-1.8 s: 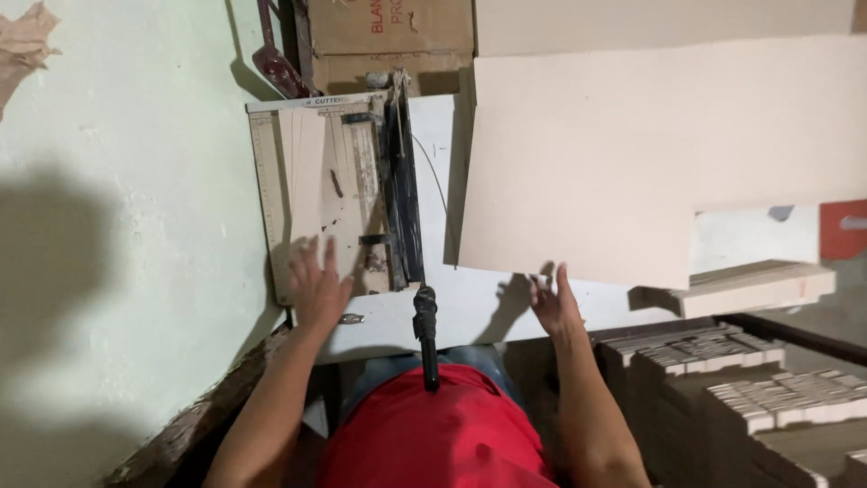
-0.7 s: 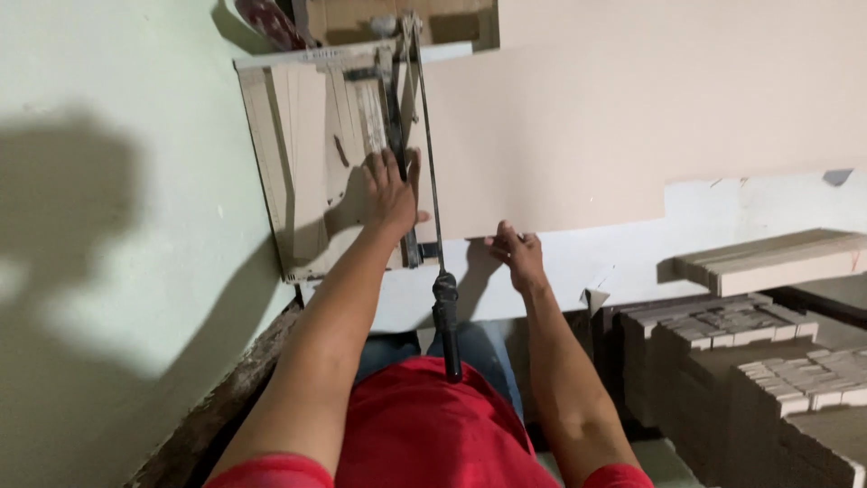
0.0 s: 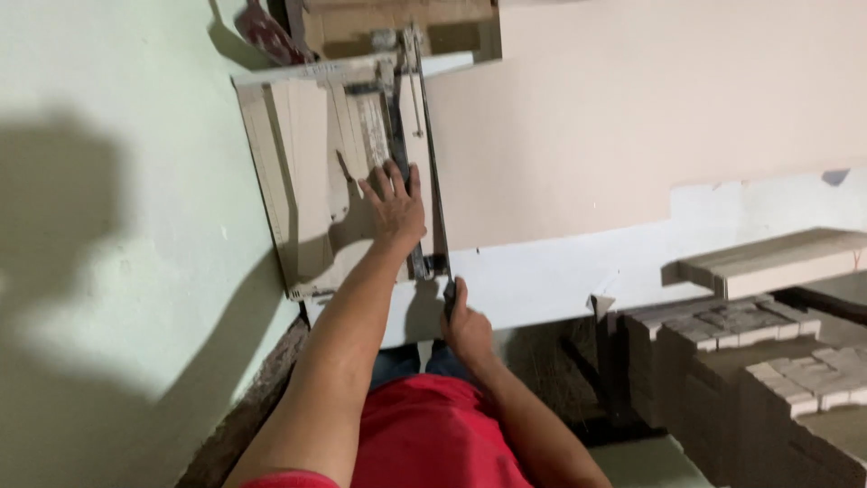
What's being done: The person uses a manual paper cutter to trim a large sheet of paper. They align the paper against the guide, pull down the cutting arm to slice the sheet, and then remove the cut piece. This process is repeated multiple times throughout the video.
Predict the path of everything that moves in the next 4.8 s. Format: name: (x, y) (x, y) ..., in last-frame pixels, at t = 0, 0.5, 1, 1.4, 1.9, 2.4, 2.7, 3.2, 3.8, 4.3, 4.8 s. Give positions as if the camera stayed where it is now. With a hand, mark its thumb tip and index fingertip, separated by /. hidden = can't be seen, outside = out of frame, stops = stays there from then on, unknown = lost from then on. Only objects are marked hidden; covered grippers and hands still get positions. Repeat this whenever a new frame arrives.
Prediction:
paper cutter arm with black handle: (446, 264) (451, 267) (458, 301) (449, 310) (449, 310) (449, 310) (449, 310) (441, 279) (449, 302) stops
large beige paper sheet: (549, 152) (549, 152) (549, 152) (549, 152) (549, 152) (531, 174) (529, 169) (536, 169) (536, 169) (530, 200) (525, 172)
left hand: (422, 233)/(413, 171) (425, 231)/(415, 170) (422, 192)/(424, 187) (407, 269)/(402, 274) (341, 242)/(340, 239) (405, 241)/(404, 212) (432, 249)/(412, 194) (419, 249)/(414, 187) (410, 268)/(400, 277) (326, 202)/(273, 150) (425, 231)/(412, 171)
right hand: (446, 320)/(462, 284) (447, 322)/(463, 283) (448, 330)/(466, 290) (432, 204)/(426, 207) (501, 238)/(504, 242) (503, 257)/(508, 265) (497, 253)/(494, 264) (438, 328)/(452, 288) (507, 276)/(511, 276) (530, 276)/(532, 283) (508, 253)/(501, 260)

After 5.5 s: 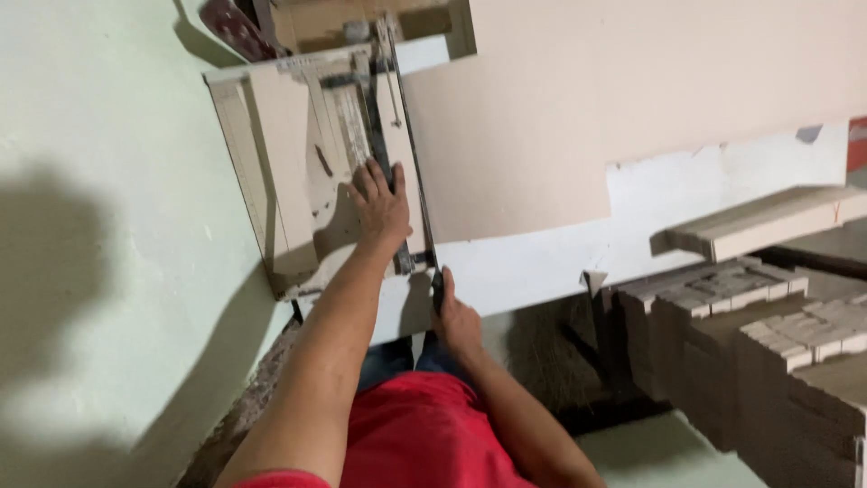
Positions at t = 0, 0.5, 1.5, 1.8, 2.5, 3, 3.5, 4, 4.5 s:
paper cutter arm with black handle: (435, 260) (443, 287) (443, 287) (435, 260) (444, 284) (444, 284) (439, 269) (434, 257) (442, 283)
large beige paper sheet: (505, 142) (505, 142) (487, 148) (497, 143) (495, 146) (477, 151) (476, 146) (484, 149) (484, 149)
left hand: (408, 230)/(396, 167) (376, 246)/(381, 245) (409, 230)/(384, 176) (410, 232)/(396, 167) (353, 233)/(349, 239) (376, 223)/(375, 185) (408, 227)/(395, 167) (409, 227)/(395, 166) (426, 227)/(419, 218)
right hand: (436, 311)/(450, 270) (491, 252)/(494, 256) (444, 278)/(460, 255) (435, 306)/(446, 269) (510, 223)/(517, 229) (487, 236)/(487, 240) (424, 308)/(447, 263) (433, 301)/(444, 263) (468, 272)/(459, 265)

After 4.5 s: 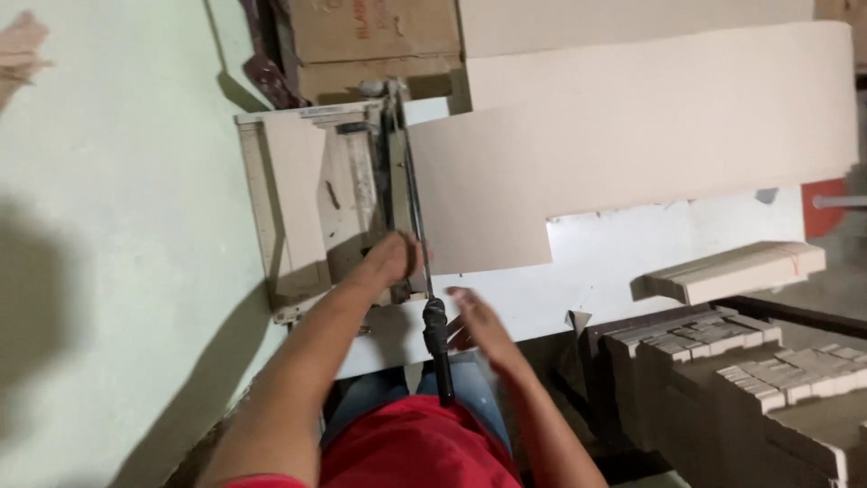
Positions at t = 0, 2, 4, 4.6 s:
large beige paper sheet: (480, 190) (480, 190) (480, 190) (443, 214)
left hand: (421, 257)/(415, 248) (385, 274)/(386, 271) (400, 245)/(411, 240) (361, 261)/(360, 243)
right hand: (457, 294)/(450, 289) (478, 267)/(493, 272) (458, 302)/(463, 273) (488, 280)/(495, 259)

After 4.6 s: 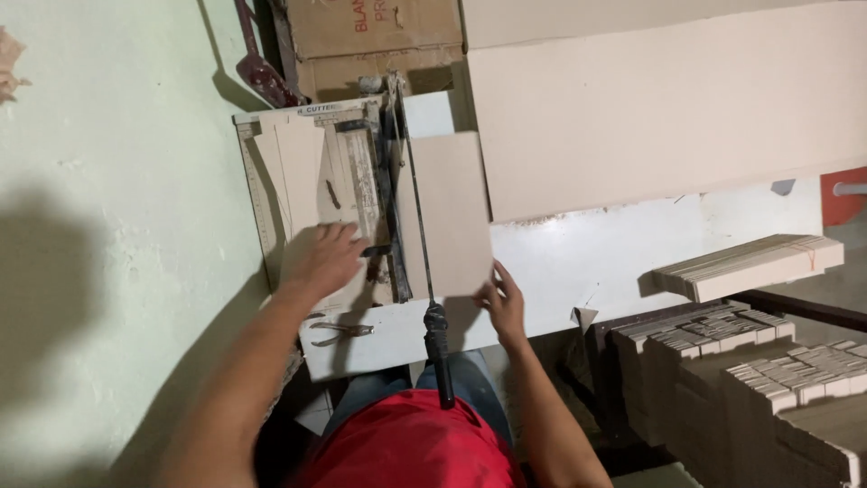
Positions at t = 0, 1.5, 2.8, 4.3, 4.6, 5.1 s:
large beige paper sheet: (443, 217) (448, 197) (427, 197) (437, 200) (437, 194) (438, 190)
left hand: (362, 264)/(361, 246) (392, 284)/(392, 288) (409, 258)/(396, 208) (338, 271)/(347, 265) (368, 276)/(378, 265) (374, 282)/(373, 274)
right hand: (491, 281)/(498, 259) (467, 260)/(491, 243) (406, 341)/(441, 288) (445, 255)/(468, 234) (444, 241)/(463, 228) (446, 234)/(464, 211)

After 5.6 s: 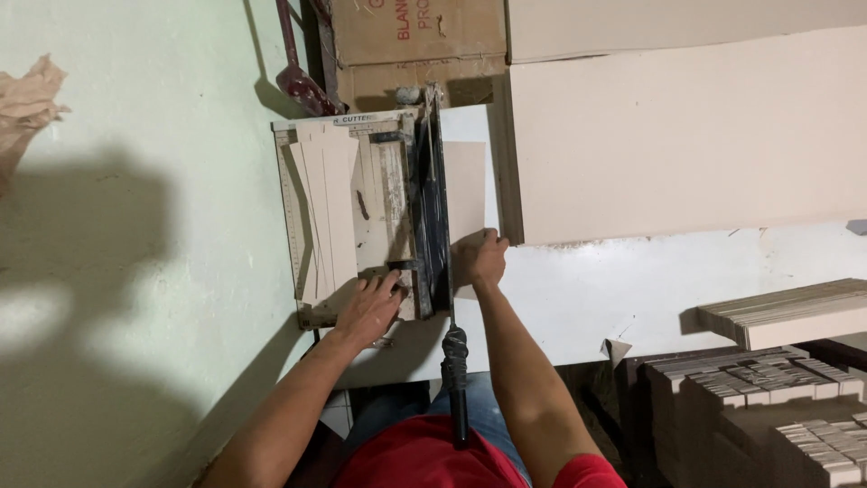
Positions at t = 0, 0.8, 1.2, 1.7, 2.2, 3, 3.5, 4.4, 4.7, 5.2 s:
paper cutter arm with black handle: (454, 333) (454, 333) (454, 333) (454, 308) (459, 338) (459, 338) (459, 338) (461, 333) (458, 344) (459, 337)
large beige paper sheet: (465, 214) (445, 210) (446, 213) (466, 215) (466, 215) (438, 220) (434, 217) (440, 217) (426, 235) (340, 259)
left hand: (399, 309)/(394, 301) (436, 270)/(432, 217) (437, 273)/(428, 214) (432, 276)/(429, 216) (415, 295)/(410, 303) (407, 282)/(410, 274) (430, 279)/(429, 224) (432, 277)/(453, 229) (436, 299)/(437, 296) (329, 245)/(330, 240)
right hand: (472, 251)/(491, 231) (458, 231)/(473, 220) (470, 277)/(484, 248) (447, 354)/(462, 320) (468, 264)/(486, 262) (455, 260)/(459, 254) (436, 253)/(438, 254) (442, 380)/(475, 326) (458, 385)/(472, 339) (503, 342)/(516, 320)

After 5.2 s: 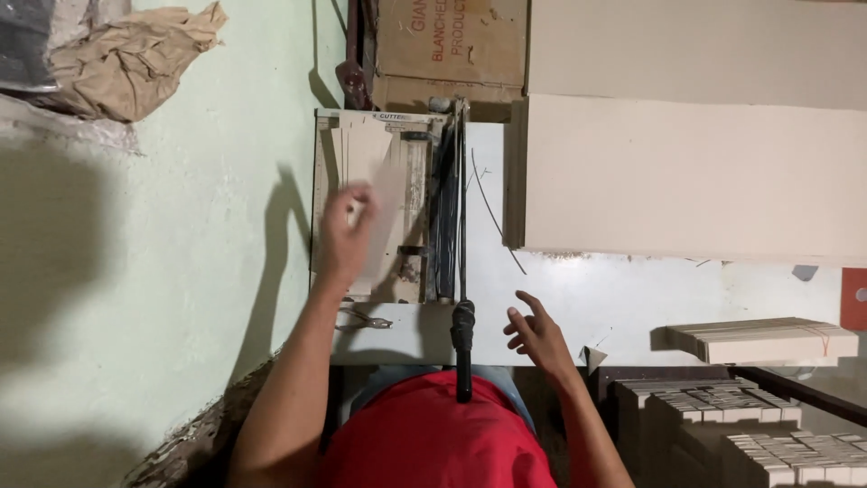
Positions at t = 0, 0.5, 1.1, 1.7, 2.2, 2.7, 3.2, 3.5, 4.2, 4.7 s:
large beige paper sheet: (711, 179) (711, 179) (711, 179) (711, 179) (711, 179) (714, 186) (728, 182) (748, 177) (675, 247) (653, 232)
pile of beige paper strips: (358, 183) (360, 189) (355, 177) (346, 193) (351, 200) stops
left hand: (377, 200)/(375, 197) (390, 207)/(333, 182) (379, 154)/(328, 141) (370, 244)/(334, 215) (486, 217)/(467, 180) (550, 257)/(520, 235) (549, 236)/(540, 237) (577, 235)/(576, 237) (418, 298)/(417, 292) (416, 301)/(415, 291)
right hand: (507, 308)/(517, 297) (535, 353)/(542, 345) (536, 376)/(545, 371) (520, 382)/(530, 378) (542, 316)/(547, 312) (580, 340)/(582, 337) (588, 319)/(589, 317) (628, 259)/(612, 262) (546, 308)/(544, 321) (513, 287)/(512, 293)

